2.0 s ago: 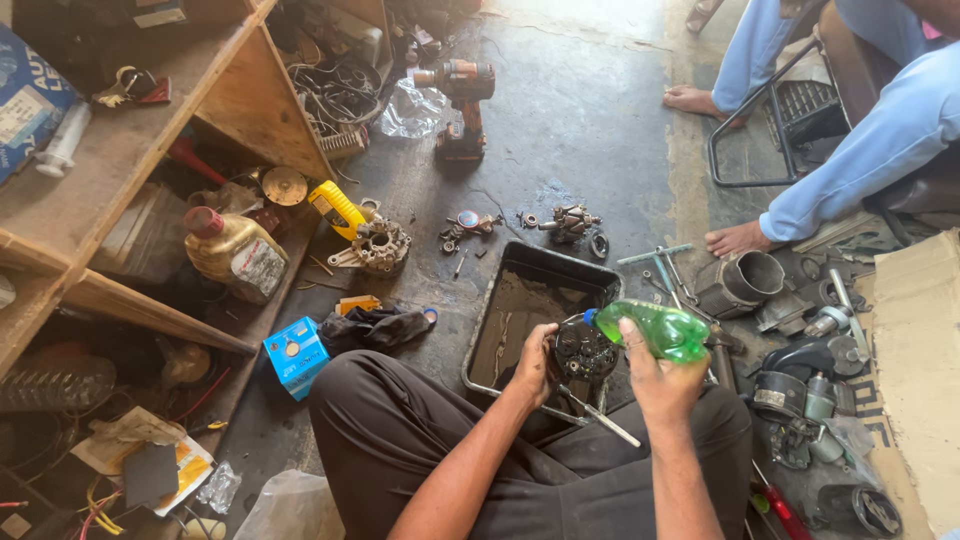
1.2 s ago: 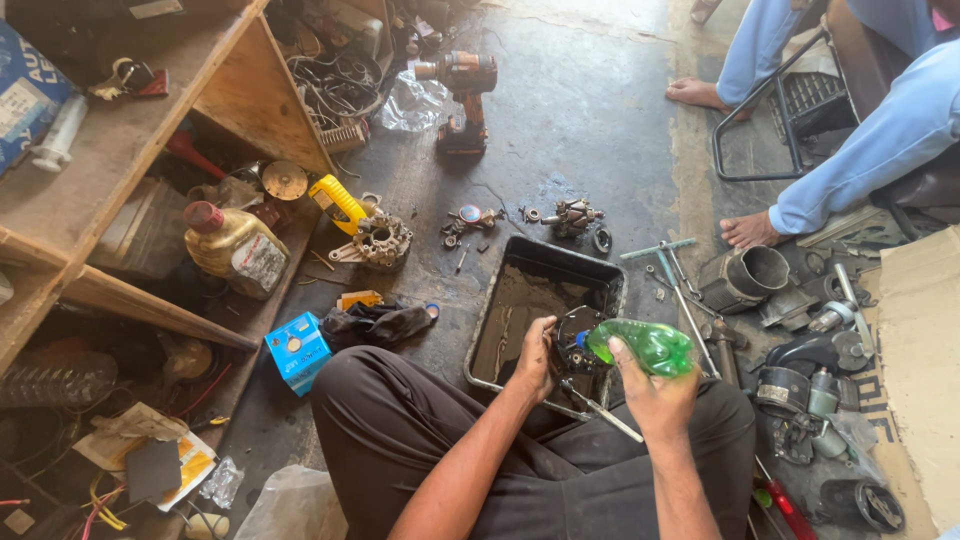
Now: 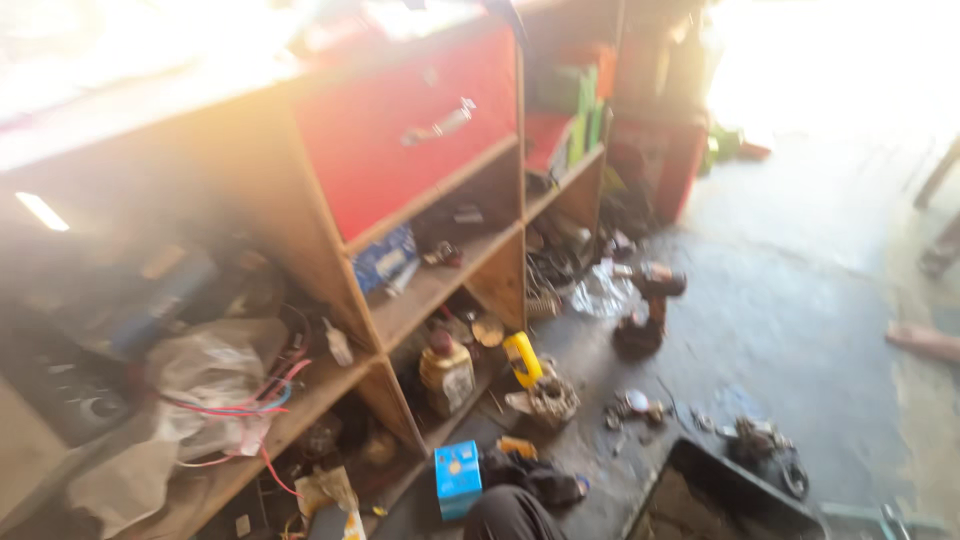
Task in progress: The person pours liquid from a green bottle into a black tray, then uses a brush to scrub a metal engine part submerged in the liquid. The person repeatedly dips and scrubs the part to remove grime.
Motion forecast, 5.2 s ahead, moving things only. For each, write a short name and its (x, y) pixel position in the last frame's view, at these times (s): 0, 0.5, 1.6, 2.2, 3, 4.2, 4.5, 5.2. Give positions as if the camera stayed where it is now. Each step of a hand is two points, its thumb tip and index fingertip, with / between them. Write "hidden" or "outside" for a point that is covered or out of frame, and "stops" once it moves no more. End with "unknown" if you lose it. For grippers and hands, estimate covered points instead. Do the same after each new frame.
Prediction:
green plastic bottle with blue cap: hidden hidden (722, 481) (728, 490) (740, 495) (795, 523) (775, 511) (742, 474)
round black motor end cover: (676, 463) (676, 460) (711, 349) stops
left hand: (647, 471)/(657, 451) (659, 443)/(656, 403) (553, 319)/(609, 326) (615, 391)/(664, 405) (622, 417)/(666, 450) (717, 515)/(699, 460) (721, 523)/(710, 465) (728, 533)/(721, 486)
right hand: (705, 414)/(714, 405) (707, 416)/(693, 409) (711, 489)/(703, 467) (705, 485)/(720, 484) (719, 487)/(733, 479) (778, 520)/(780, 496) (746, 498)/(757, 492) (718, 463)/(728, 459)

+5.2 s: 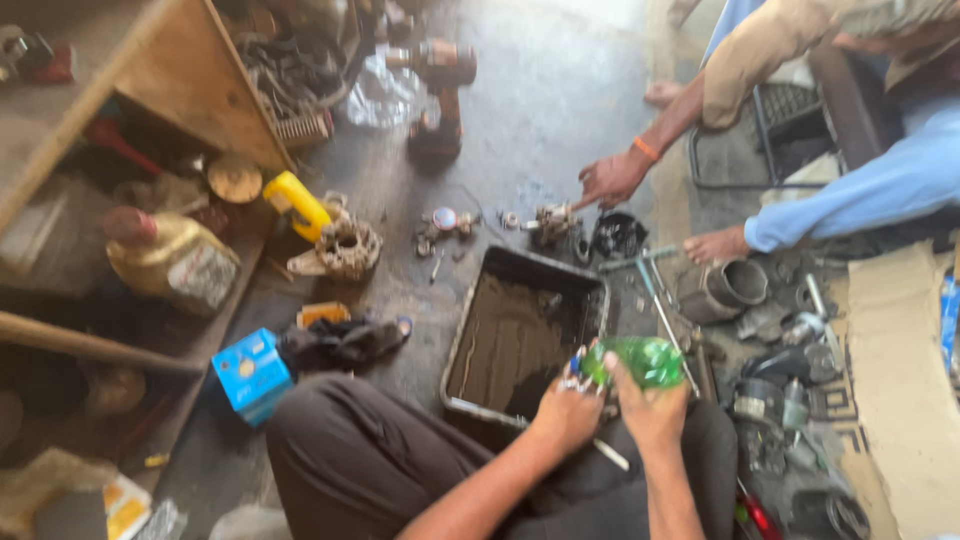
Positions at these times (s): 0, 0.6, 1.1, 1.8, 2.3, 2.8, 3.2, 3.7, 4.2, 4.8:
green plastic bottle with blue cap: (634, 363) (645, 360) (633, 375) (662, 373) (670, 355) (678, 356) (683, 370) (682, 366) (668, 362) (677, 358)
left hand: (613, 409)/(607, 366) (617, 415)/(609, 365) (618, 419)/(608, 371) (615, 405)/(601, 351) (619, 404)/(608, 352) (620, 407)/(608, 349) (604, 366)/(594, 353) (592, 360)/(606, 358) (598, 361)/(610, 379) (587, 351)/(599, 345)
right hand: (612, 356)/(621, 349) (631, 353)/(640, 345) (622, 365)/(631, 357) (642, 362)/(652, 355) (649, 348)/(662, 340) (658, 348)/(671, 340) (663, 359)/(681, 352) (665, 353)/(680, 345) (648, 351)/(669, 343) (655, 350)/(677, 340)

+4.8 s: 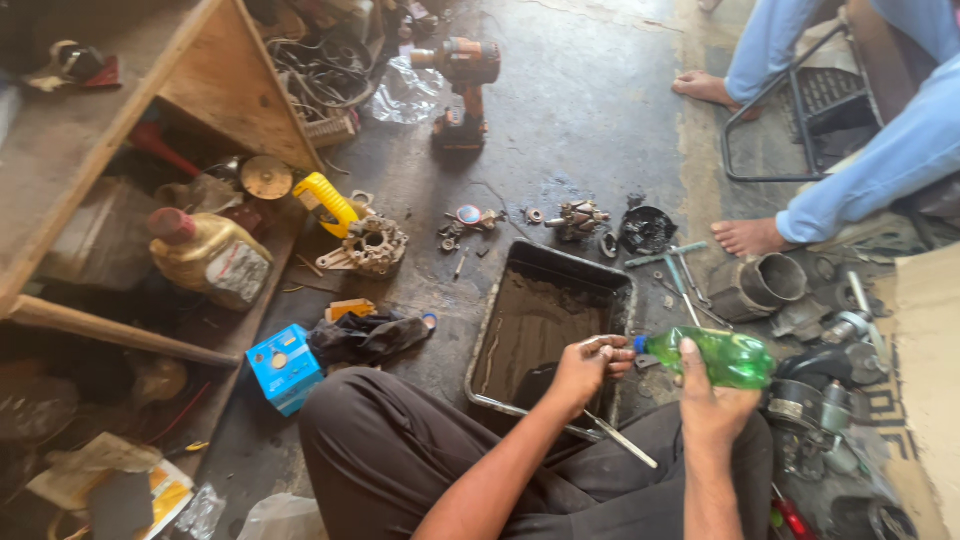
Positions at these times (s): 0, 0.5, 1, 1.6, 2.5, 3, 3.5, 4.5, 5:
green plastic bottle with blue cap: (708, 355) (680, 377) (671, 385) (676, 387) (675, 389) (688, 380) (690, 369) (699, 371) (702, 374)
left hand: (612, 346)/(624, 341) (607, 343)/(611, 346) (535, 303)/(597, 324) (564, 314)/(571, 354) (540, 310)/(601, 316) (545, 309)/(607, 320) (583, 332)/(624, 334) (568, 315)/(596, 357) (568, 320)/(625, 346)
right hand: (685, 346)/(708, 337) (662, 361)/(674, 356) (650, 381)/(662, 365) (655, 383)/(665, 372) (658, 386)/(667, 376) (666, 375)/(677, 367) (671, 361)/(682, 356) (678, 366)/(691, 356) (686, 363)/(698, 354)

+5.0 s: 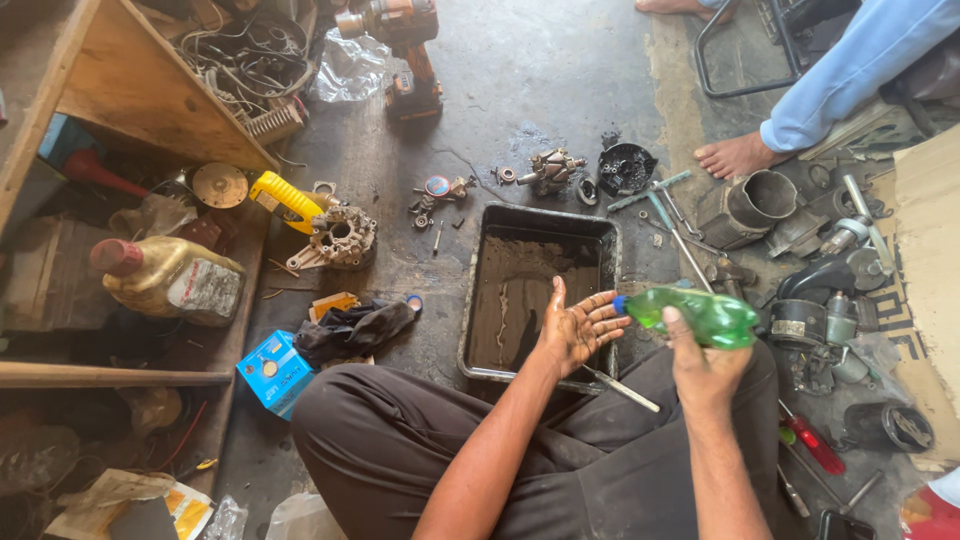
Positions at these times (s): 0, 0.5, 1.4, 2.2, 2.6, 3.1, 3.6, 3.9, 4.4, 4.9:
green plastic bottle with blue cap: (691, 316) (700, 312) (687, 316) (671, 331) (665, 318) (664, 322) (668, 324) stops
small metal fitting: (459, 189) (459, 189) (459, 189) (465, 195) (478, 132) (504, 122) (511, 140) (516, 145) (520, 150) (525, 152)
left hand: (553, 277)/(617, 294) (601, 311)/(601, 309) (564, 284)/(553, 256) (470, 205)/(455, 173) (492, 155)/(457, 127) (521, 156)/(479, 107) (530, 176)/(498, 138) (534, 181)/(504, 141) (535, 181)/(504, 147) (540, 185)/(511, 148)
right hand: (672, 308)/(685, 296) (687, 309)/(687, 304) (693, 308)/(672, 307) (677, 327)/(655, 323) (668, 315)/(648, 311) (669, 319)/(654, 319) (675, 320)/(656, 320) stops

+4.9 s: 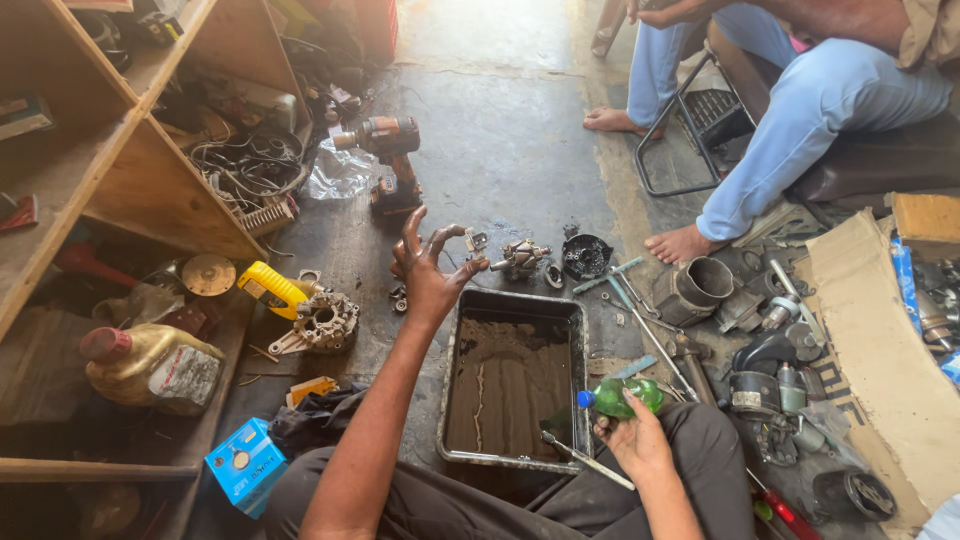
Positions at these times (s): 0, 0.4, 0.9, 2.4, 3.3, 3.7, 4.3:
green plastic bottle with blue cap: (624, 397) (621, 397) (620, 399) (602, 387) (609, 334) (603, 324) (599, 319)
small metal fitting: (475, 241) (475, 242) (473, 241) (436, 270) (440, 279) stops
left hand: (489, 269)/(464, 238) (490, 267)/(465, 239) (487, 266)/(461, 238) (435, 294)/(430, 262) (264, 347)/(237, 340) (267, 329)/(262, 350) (297, 308)/(288, 317)
right hand: (627, 392)/(612, 393) (626, 391)/(613, 393) (622, 394)/(610, 394) (611, 388)/(600, 389) (618, 320)/(608, 333) (613, 312)/(592, 319) (625, 328)/(608, 332)

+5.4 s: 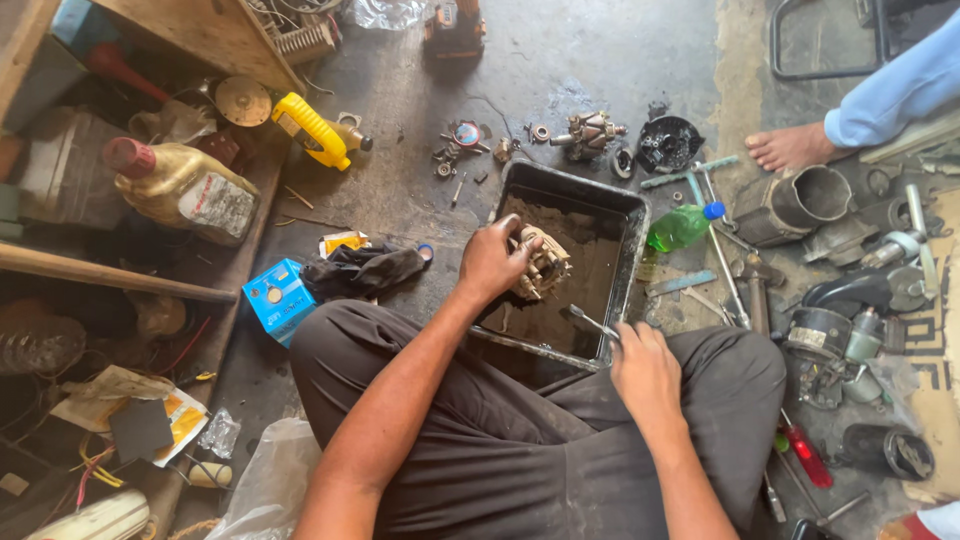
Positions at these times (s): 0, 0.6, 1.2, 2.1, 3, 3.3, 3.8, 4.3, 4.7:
white-handled toothbrush: (603, 328) (580, 334) (633, 299) (586, 292) (587, 312) (587, 306) (583, 288) (572, 300) (589, 318)
slotted metal alternator housing: (535, 261) (543, 263) (555, 258) (563, 262) stops
left hand: (540, 242)/(523, 233) (539, 242)/(534, 224) (561, 267)/(534, 210) (571, 290)/(557, 201) (547, 263)/(547, 226) (552, 301)/(545, 228) (546, 301)/(550, 233) (548, 300)/(552, 232) (561, 302)/(550, 231)
right hand: (613, 343)/(618, 326) (590, 334)/(592, 318) (638, 305)/(647, 291) (597, 288)/(599, 275) (603, 317)/(608, 313) (600, 304)/(602, 290) (590, 293)/(594, 276) (578, 295)/(582, 277) (605, 318)/(612, 314)

